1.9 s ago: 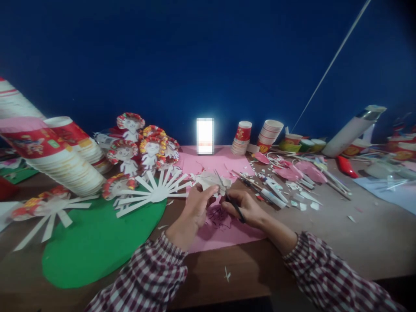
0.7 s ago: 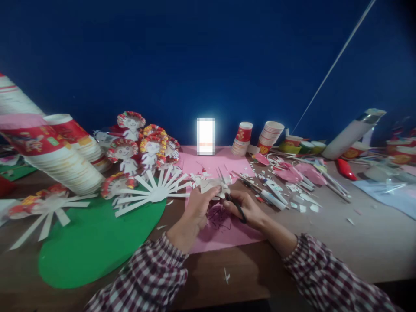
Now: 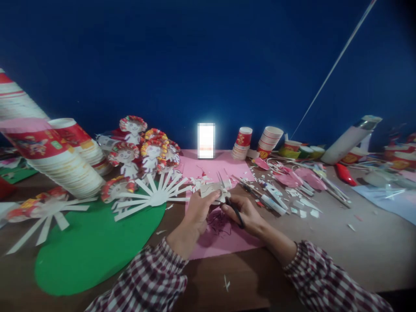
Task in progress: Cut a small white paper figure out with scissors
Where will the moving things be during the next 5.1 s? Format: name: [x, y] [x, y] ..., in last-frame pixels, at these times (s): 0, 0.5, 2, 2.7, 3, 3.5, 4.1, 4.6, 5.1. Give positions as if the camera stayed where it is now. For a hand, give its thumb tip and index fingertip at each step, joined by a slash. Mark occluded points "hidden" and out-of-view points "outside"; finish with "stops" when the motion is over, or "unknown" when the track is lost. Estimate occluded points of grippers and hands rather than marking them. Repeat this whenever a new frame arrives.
small white paper figure: [213, 191] [213, 190] [212, 185] [220, 189] [221, 191] stops
black-handled scissors: [227, 198] [226, 198] [233, 193] [241, 189] [242, 190] [241, 189] [239, 189] [239, 189] [243, 188]
right hand: [220, 209]/[221, 211] [220, 208]/[226, 214] [224, 197]/[223, 200] [230, 197]/[230, 188] [231, 197]/[231, 189] [230, 199]/[231, 190] [229, 198]/[231, 188] [229, 198]/[231, 191] [233, 196]/[232, 188]

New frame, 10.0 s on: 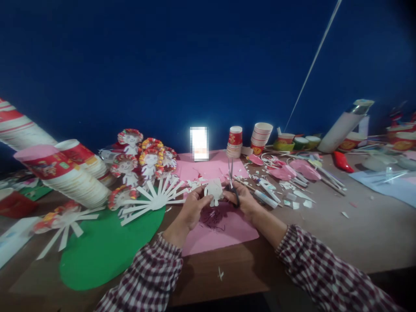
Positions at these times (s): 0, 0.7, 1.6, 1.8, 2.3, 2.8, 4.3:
small white paper figure: [214, 191] [198, 181] [199, 182] [201, 182] stops
black-handled scissors: [232, 186] [223, 196] [218, 201] stops
left hand: [216, 196]/[215, 186] [201, 185]/[198, 182] [201, 186]/[198, 184] [202, 186]/[199, 185] stops
right hand: [223, 194]/[223, 185] [215, 204]/[216, 197] [213, 216]/[214, 208] [214, 214]/[214, 208] stops

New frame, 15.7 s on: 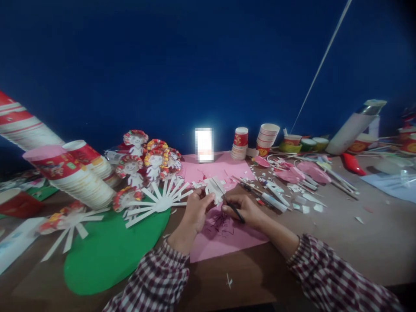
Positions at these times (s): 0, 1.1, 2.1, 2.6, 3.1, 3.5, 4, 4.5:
right hand: [220, 211]/[226, 212] [220, 210]/[228, 213] [219, 209]/[229, 213] [225, 205]/[228, 213] [226, 203]/[227, 212] [224, 210]/[228, 212] stops

